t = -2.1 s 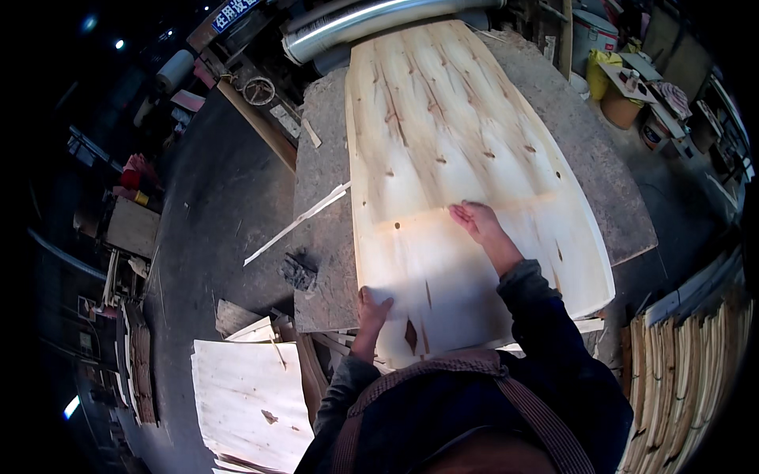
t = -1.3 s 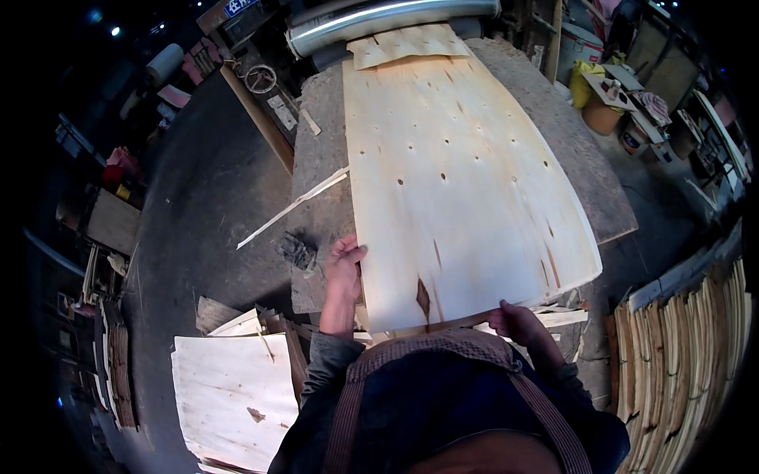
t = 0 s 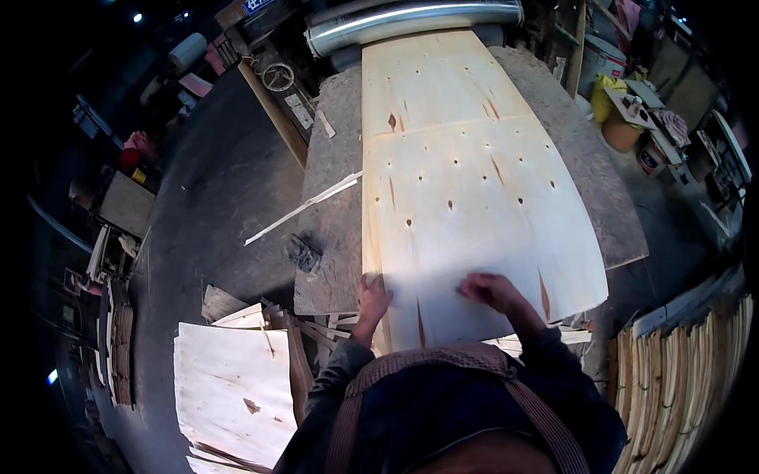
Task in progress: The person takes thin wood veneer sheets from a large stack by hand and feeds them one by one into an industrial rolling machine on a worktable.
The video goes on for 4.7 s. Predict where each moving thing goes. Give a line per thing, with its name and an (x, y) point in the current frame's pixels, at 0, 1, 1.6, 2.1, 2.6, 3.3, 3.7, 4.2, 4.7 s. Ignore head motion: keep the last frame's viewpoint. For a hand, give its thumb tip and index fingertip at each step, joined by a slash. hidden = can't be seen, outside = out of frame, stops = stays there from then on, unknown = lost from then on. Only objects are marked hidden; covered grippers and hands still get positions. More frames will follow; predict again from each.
veneer sheet with small knots and brown streaks: (472, 213) (467, 184) (462, 185) (453, 135) (450, 124) (484, 190) stops
left hand: (390, 293)/(378, 278) (381, 280)/(376, 269) (395, 287)/(383, 276) (386, 284)/(378, 276) (394, 291)/(376, 278) (424, 271)/(411, 252) (427, 259)/(414, 244) (674, 428)/(691, 410) unknown
right hand: (476, 278)/(468, 275) (516, 322)/(507, 322) (523, 327)/(518, 333) (492, 246)/(490, 252) (479, 218)/(472, 223) (503, 324)/(494, 324) (551, 452)/(551, 443) outside unknown

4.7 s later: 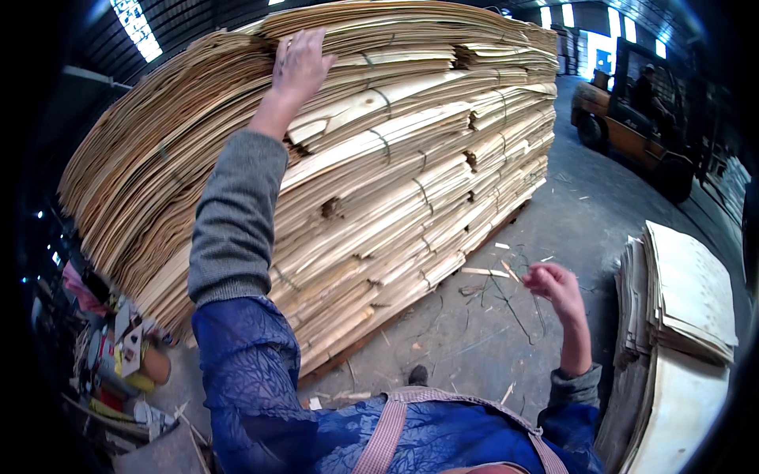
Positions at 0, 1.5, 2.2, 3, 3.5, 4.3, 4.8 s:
bundle of pale veneer sheets: (368, 17) (376, 9) (462, 17) (457, 101) (440, 125) (473, 144) (428, 162)
left hand: (332, 53)/(321, 27) (340, 15)/(343, 4) (467, 19)/(475, 8) (342, 152)/(295, 152) (361, 240)/(348, 240) (394, 262)/(389, 255) (478, 410)/(451, 408)
right hand: (540, 268)/(531, 267) (418, 9)/(418, 1) (514, 30)/(511, 15) (523, 131)/(510, 129) (540, 149)/(529, 150) (588, 131)/(579, 130) (490, 101)/(473, 104)

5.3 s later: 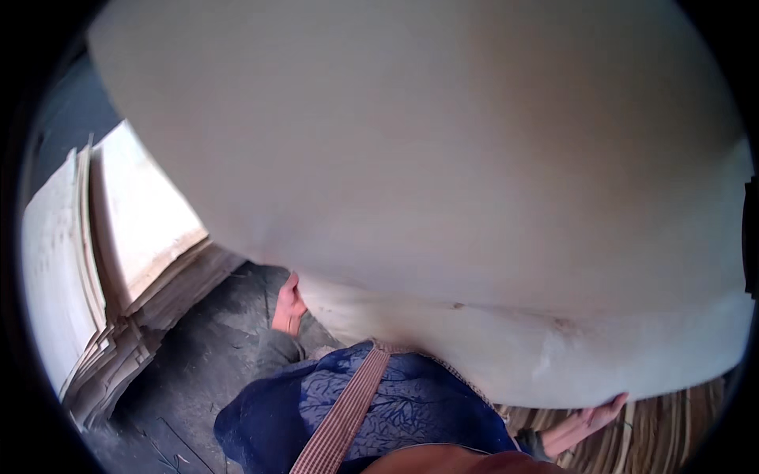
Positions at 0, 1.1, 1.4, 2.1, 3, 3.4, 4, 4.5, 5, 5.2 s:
bundle of pale veneer sheets: (463, 225) (544, 202) (540, 215) (537, 223) (546, 208) (549, 204) (545, 210) stops
left hand: (297, 271)/(309, 264) (395, 215)/(388, 214) (439, 204)/(435, 211) (477, 220)/(471, 224) (475, 202)/(473, 196) (482, 192)/(481, 189) (494, 193)/(494, 190) (480, 201)/(479, 192) stops
right hand: (623, 390)/(619, 372) (562, 230)/(557, 227) (546, 267)/(540, 268) (562, 257)/(560, 260) (517, 266)/(511, 264) (527, 264)/(523, 261) (517, 260)/(511, 261) (536, 245)/(530, 245) (530, 227)/(528, 226) (521, 237)/(515, 236)

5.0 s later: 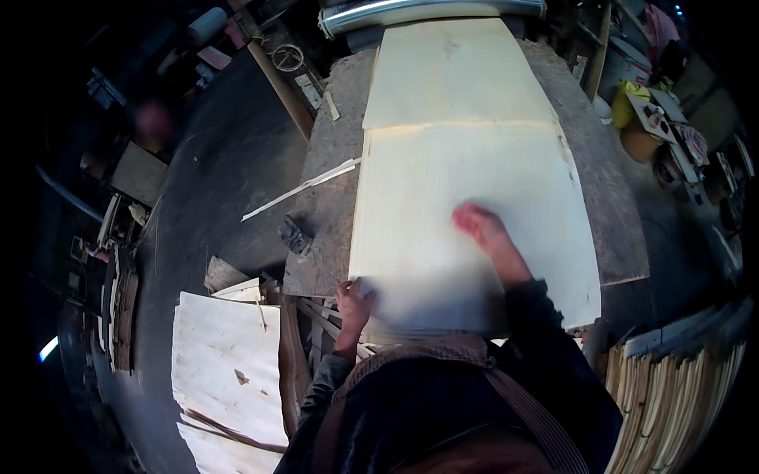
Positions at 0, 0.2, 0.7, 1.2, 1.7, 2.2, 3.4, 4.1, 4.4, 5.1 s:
pale veneer sheet with streaked edge: (468, 213) (468, 213) (441, 186) (463, 109) (434, 61) (434, 61) hidden hidden hidden hidden
pale veneer sheet with small edge knot: hidden hidden hidden (459, 263) (458, 206) (439, 182) (421, 49) hidden hidden hidden
pale veneer sheet with brown blotch: hidden hidden hidden hidden hidden hidden (411, 221) (450, 136) (454, 92) (397, 41)
pale veneer sheet: hidden hidden hidden hidden hidden hidden hidden (451, 291) (451, 291) (447, 189)
left hand: (372, 294)/(357, 280) (371, 289)/(361, 274) (341, 275)/(337, 253) (374, 293)/(354, 276) (363, 290)/(360, 272) (335, 272)/(333, 252) (358, 285)/(354, 262) (370, 293)/(351, 275) (368, 296)/(352, 278) (343, 286)/(341, 261)
right hand: (471, 209)/(466, 206) (475, 286)/(465, 286) (502, 318)/(486, 325) (485, 192)/(479, 193) (462, 288)/(451, 290) (503, 314)/(489, 319) (475, 318)/(461, 325) (487, 230)/(475, 240) (475, 184)/(468, 184) (487, 317)/(474, 325)

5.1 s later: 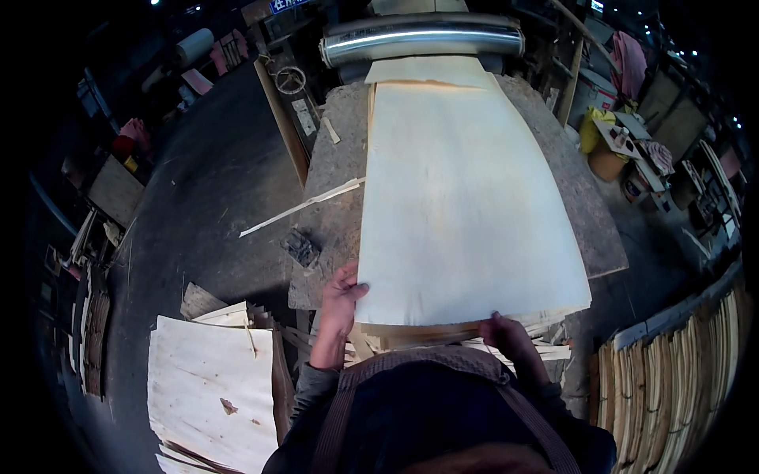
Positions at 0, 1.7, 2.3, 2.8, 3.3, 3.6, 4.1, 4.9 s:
pale veneer sheet: (460, 196) (425, 69) hidden hidden hidden hidden hidden hidden
pale veneer sheet with split end: hidden (463, 195) (489, 122) (444, 90) (444, 90) hidden hidden hidden
pale veneer sheet: hidden hidden (461, 271) (461, 271) (460, 198) (458, 177) (459, 119) (435, 72)
pale veneer sheet: hidden hidden hidden hidden hidden hidden (459, 257) (456, 201)
left hand: (365, 289)/(363, 264) (373, 306)/(369, 289) (385, 313)/(364, 294) (382, 314)/(376, 298) (370, 296)/(367, 275) (368, 298)/(359, 283) (378, 314)/(356, 294) (351, 286)/(344, 261)
right hand: (497, 312)/(484, 322) (502, 318)/(494, 328) (479, 200)/(472, 201) (471, 298)/(462, 302) (496, 316)/(487, 328) (496, 281)/(485, 290) (468, 198)/(463, 198) (493, 316)/(482, 328)

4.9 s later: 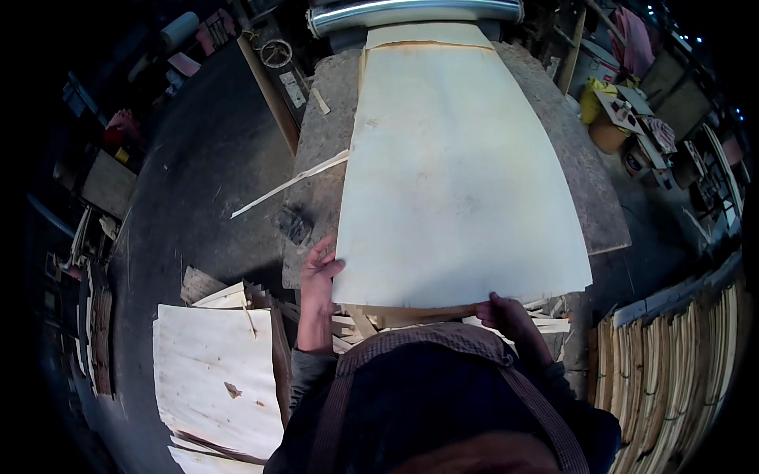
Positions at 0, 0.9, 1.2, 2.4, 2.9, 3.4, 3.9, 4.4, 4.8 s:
pale veneer sheet: (453, 172) (459, 83) (442, 54) hidden hidden hidden hidden hidden hidden
pale veneer sheet with faint knot: hidden (464, 232) (475, 195) (464, 84) (434, 35) (434, 35) hidden hidden hidden
pale veneer sheet with ragged end: hidden hidden hidden (457, 228) (459, 178) (458, 150) (461, 90) (434, 45) (434, 45)
pale veneer sheet with orange streak: hidden hidden hidden hidden hidden hidden (454, 230) (459, 192) (452, 168)
left hand: (344, 264)/(336, 238) (366, 291)/(351, 273) (366, 281)/(361, 257) (375, 286)/(349, 268) (365, 272)/(361, 254) (346, 259)/(342, 243) (380, 288)/(356, 268) (371, 277)/(364, 252) (354, 265)/(344, 236)
right hand: (493, 291)/(481, 304) (454, 185)/(451, 181) (468, 279)/(456, 288) (471, 170)/(467, 170) (475, 282)/(464, 289) (496, 273)/(487, 279) (476, 163)/(472, 165) (472, 276)/(460, 286) (505, 287)/(492, 285)

